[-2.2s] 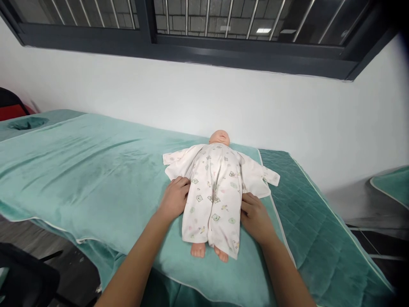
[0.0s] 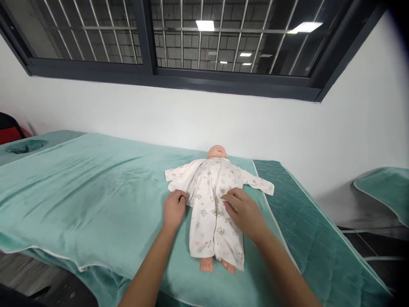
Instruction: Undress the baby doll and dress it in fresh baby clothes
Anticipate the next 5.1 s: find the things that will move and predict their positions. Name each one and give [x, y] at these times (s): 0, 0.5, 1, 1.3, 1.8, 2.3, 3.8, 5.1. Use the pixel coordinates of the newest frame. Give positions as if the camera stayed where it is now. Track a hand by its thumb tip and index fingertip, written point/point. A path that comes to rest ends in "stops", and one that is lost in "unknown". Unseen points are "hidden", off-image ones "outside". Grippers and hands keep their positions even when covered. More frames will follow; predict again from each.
left hand: [182, 198]/[187, 198] [176, 184]/[172, 184] [220, 186]/[219, 188] [209, 159]/[210, 163] [221, 154]/[220, 156] [220, 156]/[220, 155] [218, 158]/[219, 161] [212, 163]/[218, 162]
right hand: [228, 201]/[222, 200] [227, 160]/[226, 161] [225, 160]/[221, 159] [228, 160]/[225, 159] [226, 158]/[222, 155] [224, 161]/[221, 156] [225, 161]/[221, 159] [225, 162]/[225, 166]

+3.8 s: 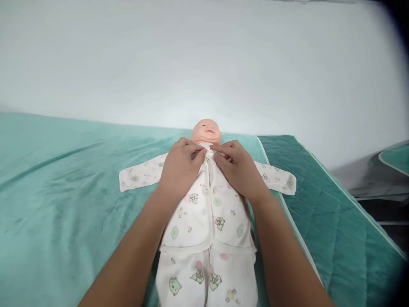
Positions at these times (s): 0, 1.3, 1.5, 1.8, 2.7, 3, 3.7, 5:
white baby shirt with bear print: [207, 194] [208, 197] [204, 200] [204, 198] [205, 200] [204, 201] stops
left hand: [204, 150]/[207, 154] [193, 163]/[205, 159] [201, 168]/[209, 165] [202, 169]/[208, 169] [207, 167]/[211, 175] [212, 171]/[213, 175] [203, 170]/[208, 178] [198, 171]/[202, 173]
right hand: [217, 154]/[210, 149] [219, 159]/[219, 166] [211, 174]/[216, 172] [219, 170]/[216, 170] [209, 181]/[213, 168] [208, 182]/[210, 165] [207, 183]/[210, 166] [220, 175]/[220, 176]

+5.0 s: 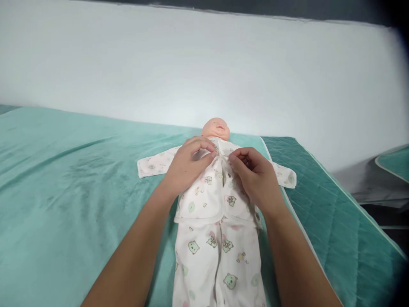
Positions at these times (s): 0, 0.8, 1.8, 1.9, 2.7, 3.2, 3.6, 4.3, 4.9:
left hand: [214, 154]/[217, 156] [225, 175]/[221, 178] [225, 181]/[218, 177] [226, 181]/[219, 176] [219, 185]/[218, 176] [214, 185]/[214, 176] [214, 184]/[212, 174] [215, 181]/[216, 175] [220, 186]/[221, 177]
right hand: [233, 158]/[232, 160] [232, 175]/[233, 178] [226, 183]/[223, 176] [225, 184]/[223, 177] [228, 177]/[223, 176] [224, 181]/[222, 177] [224, 182]/[221, 178] [225, 181]/[222, 177] [225, 176]/[224, 179]

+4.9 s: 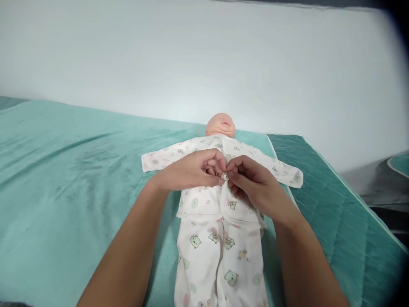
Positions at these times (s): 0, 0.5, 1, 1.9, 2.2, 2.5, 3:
left hand: [224, 182]/[225, 173] [225, 176]/[227, 172] [226, 178]/[224, 180] [215, 151]/[216, 150] [168, 165]/[177, 145] [147, 167]/[151, 149] [143, 171]/[150, 153]
right hand: [229, 172]/[228, 175] [231, 172]/[230, 172] [233, 169]/[233, 168] [256, 155]/[253, 152] [278, 165]/[278, 153] [291, 178]/[287, 171] [284, 185]/[283, 172]

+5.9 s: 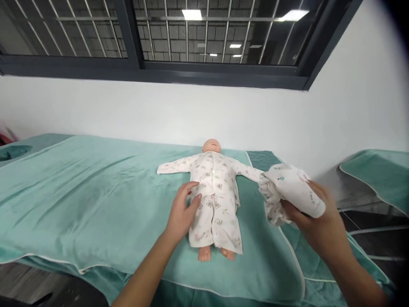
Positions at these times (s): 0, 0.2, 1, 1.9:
white baby shirt with bear print: [213, 174] [213, 174] [213, 165] [212, 164]
bundle of white clothes with teal print: [289, 193] [286, 193] [275, 196] [275, 196]
left hand: [200, 193]/[201, 183] [197, 178]/[200, 172] [210, 154]/[215, 151] [212, 159]/[215, 158]

